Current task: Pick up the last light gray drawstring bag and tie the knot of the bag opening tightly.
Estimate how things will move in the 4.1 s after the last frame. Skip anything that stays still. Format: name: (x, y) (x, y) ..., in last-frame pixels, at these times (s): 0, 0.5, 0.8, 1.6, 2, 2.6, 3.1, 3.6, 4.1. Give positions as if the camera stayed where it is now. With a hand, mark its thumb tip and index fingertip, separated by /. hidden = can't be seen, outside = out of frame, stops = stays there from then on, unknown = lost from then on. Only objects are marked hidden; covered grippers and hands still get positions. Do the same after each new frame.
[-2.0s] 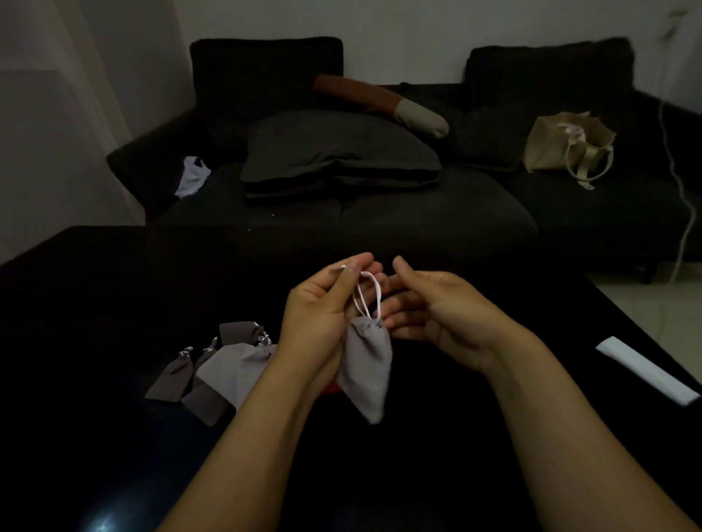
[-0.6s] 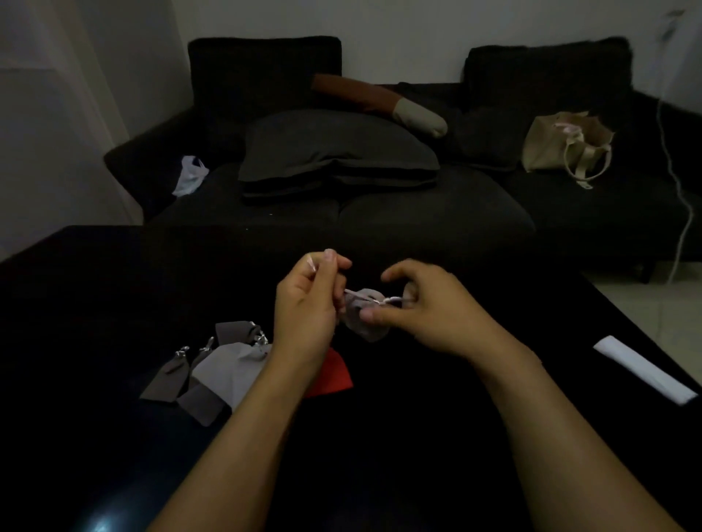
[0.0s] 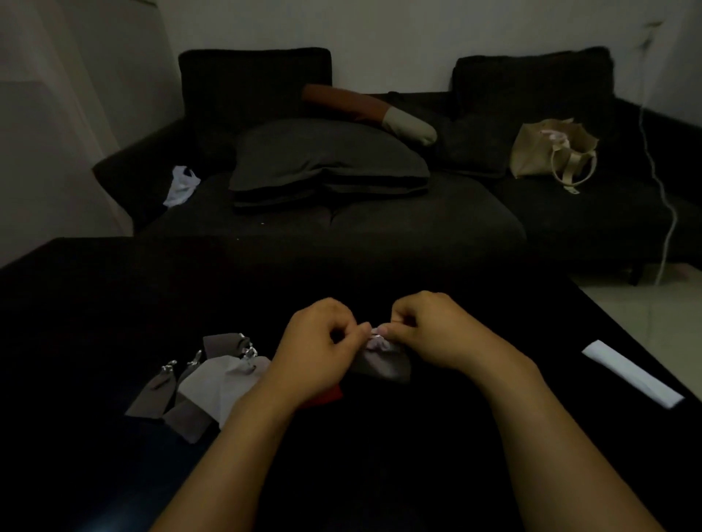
light gray drawstring bag: (382, 358) (390, 335) (372, 338) (366, 350) (374, 348) (365, 385) (356, 386) (358, 372) (384, 393)
left hand: (367, 323)/(355, 349) (348, 274)/(361, 286) (346, 272)/(357, 282) (360, 289)/(369, 291) (354, 301)/(367, 294) (357, 330)/(370, 331) (356, 335)/(365, 328) (358, 317)/(360, 293) (379, 328)/(377, 279)
right hand: (376, 327)/(397, 339) (370, 277)/(369, 297) (381, 255)/(383, 279) (368, 297)/(386, 330) (363, 295)/(364, 305) (358, 331)/(357, 324) (367, 335)/(367, 332) (375, 320)/(373, 321) (383, 317)/(372, 308)

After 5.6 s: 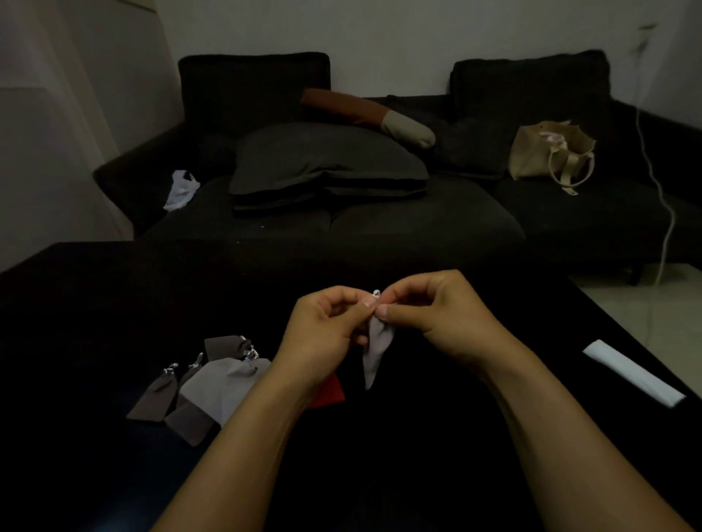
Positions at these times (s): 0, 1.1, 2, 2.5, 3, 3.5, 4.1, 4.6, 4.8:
light gray drawstring bag: (376, 344) (372, 350) (381, 356) (381, 337) (365, 331) (372, 337) (361, 327) (387, 319) (364, 314)
left hand: (371, 300)/(382, 303) (377, 307)/(377, 295) (379, 311)/(378, 316) (375, 292)/(382, 288) (362, 287)/(366, 283) (359, 290)/(367, 287) (349, 281)/(351, 278) (357, 289)/(363, 282) (349, 308)/(344, 287)
right hand: (381, 312)/(377, 305) (379, 293)/(361, 316) (381, 305)/(381, 314) (384, 277)/(375, 293) (389, 297)/(390, 305) (386, 296)/(391, 303) (383, 288)/(388, 298) (382, 297)/(382, 301) (379, 294)/(371, 295)

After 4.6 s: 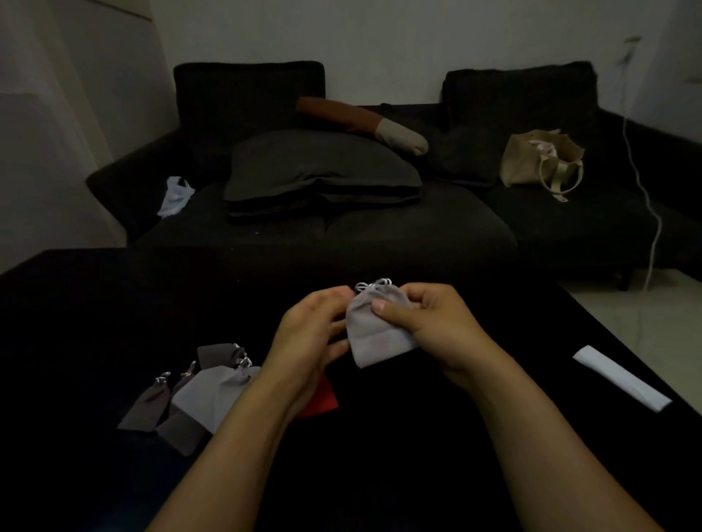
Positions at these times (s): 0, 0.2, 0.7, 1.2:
light gray drawstring bag: (380, 327) (357, 322) (302, 329) (293, 366)
left hand: (350, 298)/(356, 290) (341, 316)/(337, 295) (282, 316)/(287, 316) (254, 361)/(258, 358)
right hand: (375, 305)/(374, 309) (371, 302)/(364, 303) (312, 325)/(312, 322) (313, 368)/(308, 358)

